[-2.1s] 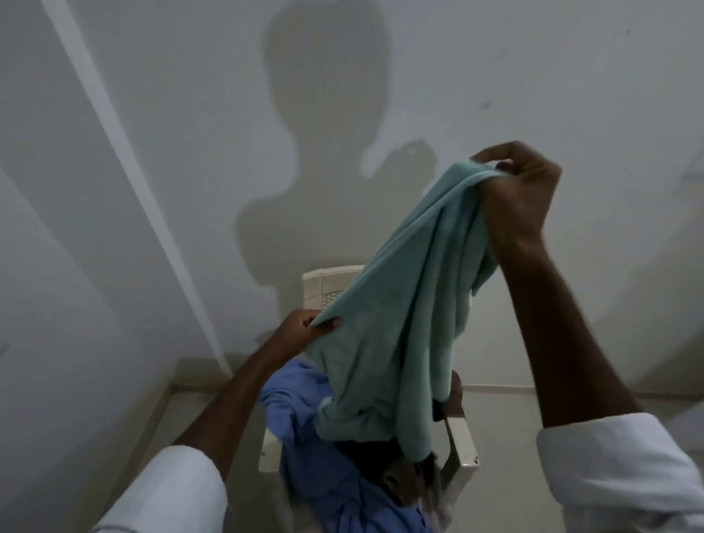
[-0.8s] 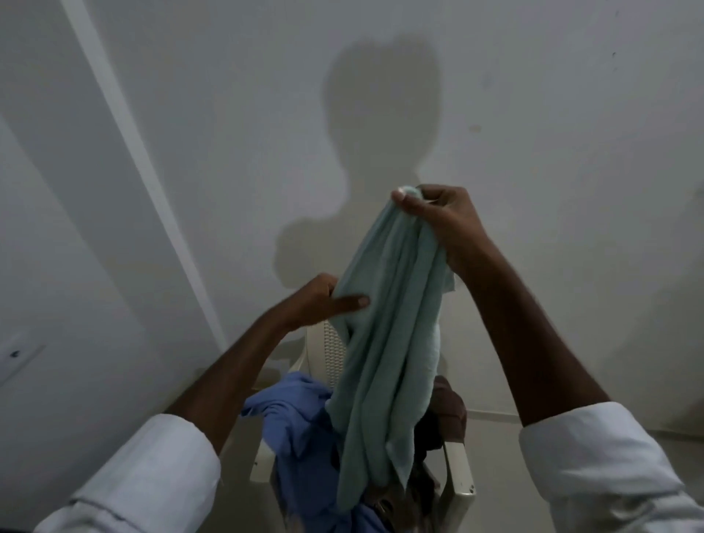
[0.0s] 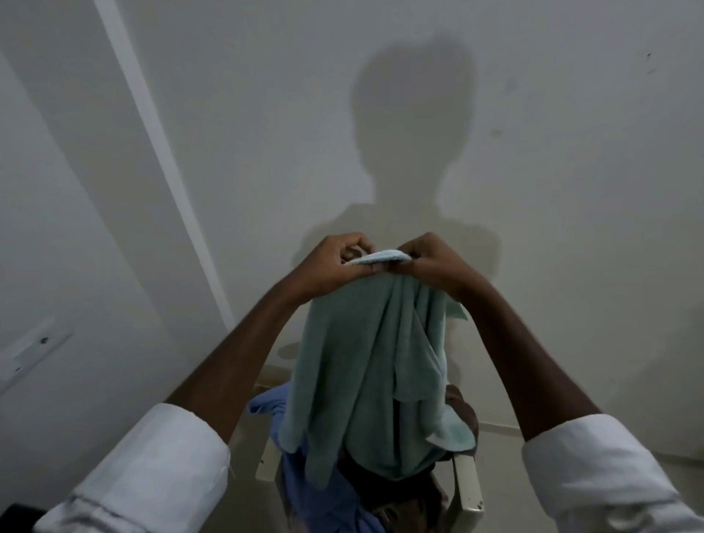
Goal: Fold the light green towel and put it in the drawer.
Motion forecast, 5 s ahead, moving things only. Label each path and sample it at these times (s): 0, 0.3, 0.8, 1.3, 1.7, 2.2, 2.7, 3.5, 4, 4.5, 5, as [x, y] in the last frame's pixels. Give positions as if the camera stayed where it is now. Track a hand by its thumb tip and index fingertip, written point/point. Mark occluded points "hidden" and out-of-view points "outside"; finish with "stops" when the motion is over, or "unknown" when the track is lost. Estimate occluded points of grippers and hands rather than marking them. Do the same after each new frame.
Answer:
light green towel: [372, 363] [389, 345] [401, 354] [398, 385] [385, 409] [369, 394] [375, 383] [364, 379] [359, 416] [362, 434] [361, 436]
left hand: [380, 266]/[374, 265] [329, 322]/[321, 330] [343, 347]/[348, 370] [296, 318]/[300, 306] [292, 288]/[291, 264] [388, 301]/[392, 288] [363, 285]/[368, 275] [344, 303]/[354, 291] [364, 312]/[366, 314] [365, 314]/[370, 324] [367, 314]/[373, 317]
right hand: [389, 267]/[403, 279] [408, 221]/[405, 231] [396, 219]/[400, 235] [393, 276]/[413, 291] [380, 322]/[394, 313] [359, 265]/[374, 265] [395, 306]/[398, 300] [429, 279]/[428, 285] [370, 309]/[380, 316] [362, 327]/[366, 327] [367, 320]/[380, 306]

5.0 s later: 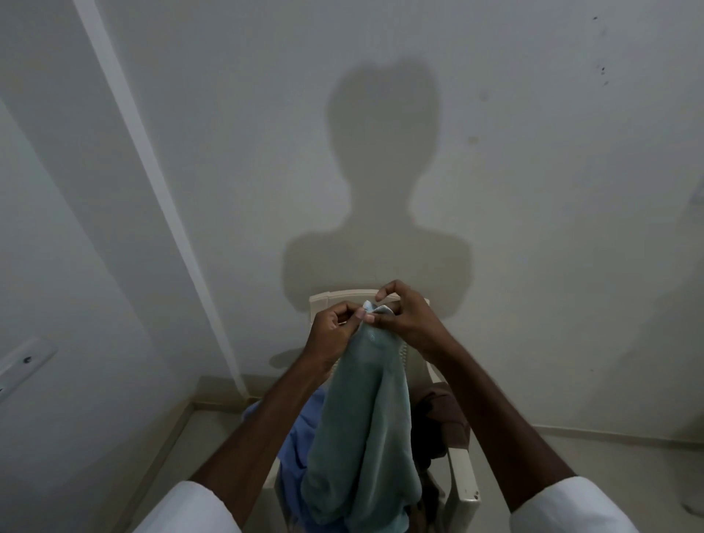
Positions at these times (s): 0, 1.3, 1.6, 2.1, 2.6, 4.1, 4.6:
light green towel: [363, 429] [383, 362] [402, 339] [404, 325] [391, 319] [347, 381] [369, 387]
left hand: [363, 312]/[369, 315] [283, 420]/[277, 416] [247, 434]/[255, 445] [235, 396]/[247, 390] [226, 375]/[229, 370] [336, 285]/[321, 256] [346, 305]/[332, 276]
right hand: [364, 317]/[375, 304] [426, 173]/[449, 186] [435, 140]/[463, 152] [475, 119]/[502, 137] [449, 128]/[474, 141] [330, 276]/[345, 277] [348, 279]/[367, 282]

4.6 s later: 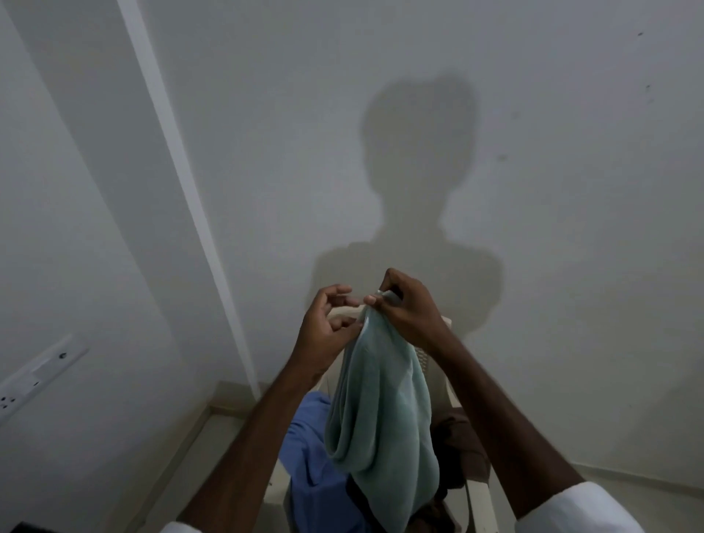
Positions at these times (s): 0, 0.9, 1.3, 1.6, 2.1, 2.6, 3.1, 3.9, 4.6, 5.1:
light green towel: [383, 412] [419, 390] [413, 386] [377, 382] [363, 366] [358, 373] [358, 371] [341, 401] [390, 331] [392, 335]
left hand: [362, 324]/[350, 293] [318, 407]/[339, 390] [319, 394]/[309, 393] [280, 318]/[276, 318] [262, 274]/[261, 277] [256, 272]/[268, 274] [266, 267]/[270, 273] [330, 292]/[335, 293] [283, 487]/[272, 474] [257, 441]/[257, 448]
right hand: [366, 298]/[385, 302] [450, 259]/[458, 276] [452, 258]/[463, 276] [455, 254]/[471, 268] [454, 253]/[469, 260] [451, 268]/[467, 268] [449, 266]/[463, 274] [334, 289]/[349, 307] [444, 187]/[466, 213] [455, 185]/[473, 217]

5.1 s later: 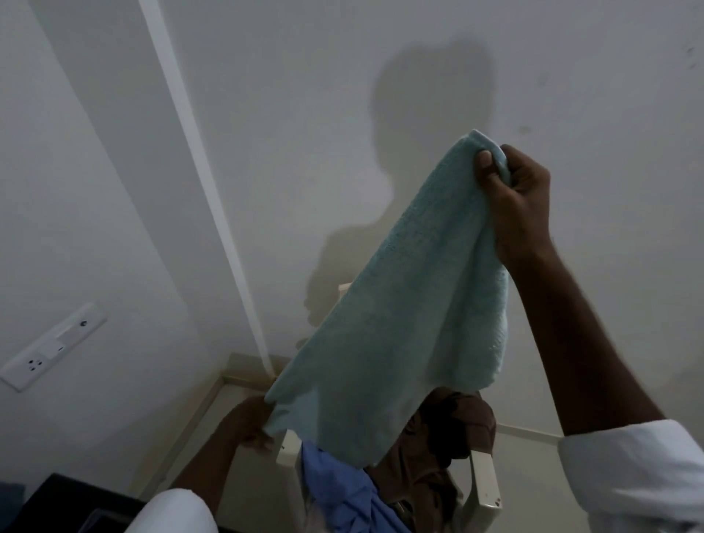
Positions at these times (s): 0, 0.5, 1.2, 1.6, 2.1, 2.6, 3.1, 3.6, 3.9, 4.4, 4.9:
light green towel: [407, 308] [431, 333] [381, 363] [386, 376] [388, 384] [414, 346] [382, 354] [369, 366] [374, 361] [380, 366] [384, 403]
left hand: [272, 406]/[272, 413] [254, 369]/[250, 362] [351, 318]/[365, 298] [382, 312]/[385, 303] [375, 309]/[376, 306] [341, 358]/[337, 345] [316, 318]/[305, 305] [304, 310]/[292, 304] [283, 319]/[262, 308] [284, 364]/[280, 375] [337, 367]/[338, 371]
right hand: [481, 153]/[499, 186] [511, 202]/[488, 210] [373, 278]/[388, 293] [386, 283]/[382, 298] [370, 304]/[368, 303] [448, 261]/[444, 260] [453, 303]/[438, 307] [442, 303]/[434, 293] [437, 301]/[429, 292] [395, 302]/[405, 304] [378, 360]/[381, 349]

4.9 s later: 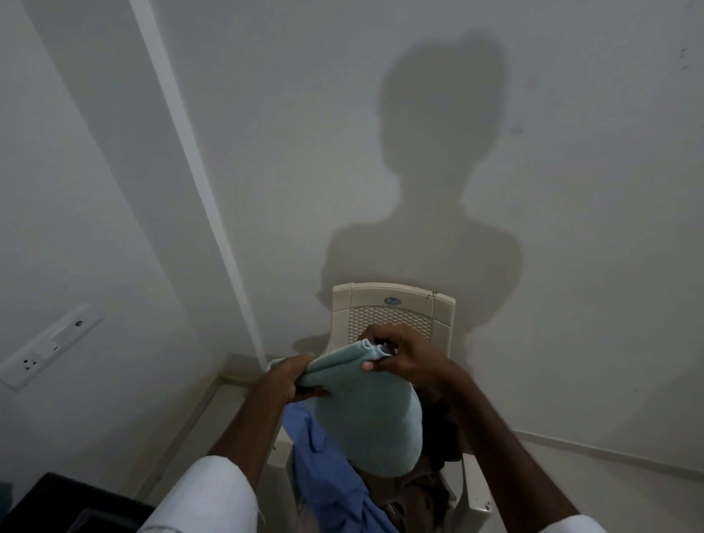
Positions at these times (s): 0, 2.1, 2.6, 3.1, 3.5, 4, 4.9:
light green towel: [368, 407] [372, 375] [361, 347] [358, 377] [281, 433] outside outside
left hand: [325, 370]/[326, 373] [356, 345]/[363, 343] unknown
right hand: [361, 364]/[364, 352] [385, 356]/[380, 359] [392, 340]/[376, 337] [387, 373]/[373, 373] [298, 430]/[286, 422] outside outside

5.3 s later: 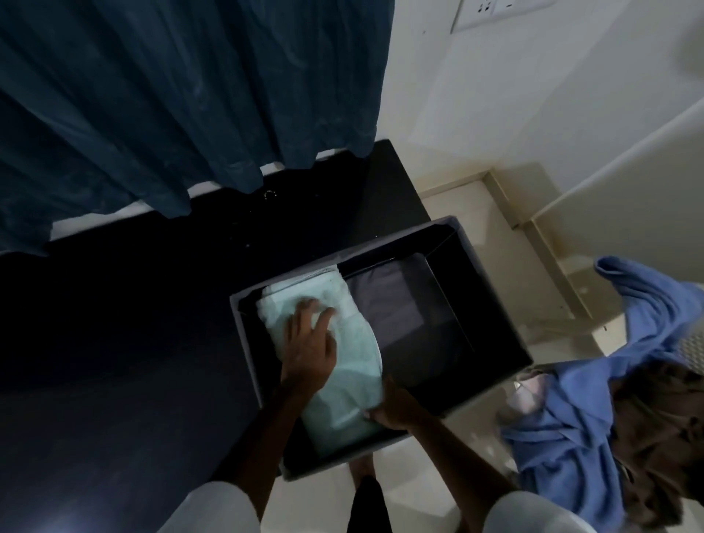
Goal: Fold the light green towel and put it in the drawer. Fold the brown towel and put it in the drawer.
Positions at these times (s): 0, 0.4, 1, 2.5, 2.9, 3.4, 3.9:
light green towel: [336, 360] [337, 365] [344, 342] [344, 342] [344, 342] hidden hidden
brown towel: [660, 434] [660, 434] [660, 434] [603, 431] [603, 431] [671, 438] [691, 436]
left hand: [330, 336]/[328, 308] [340, 327]/[330, 297] [366, 340]/[359, 305] [671, 472]/[634, 451] [648, 458]/[639, 436] outside outside
right hand: [359, 415]/[383, 375] [369, 405]/[387, 371] [402, 361]/[417, 326] [667, 471]/[641, 466] [630, 457]/[622, 454] outside outside

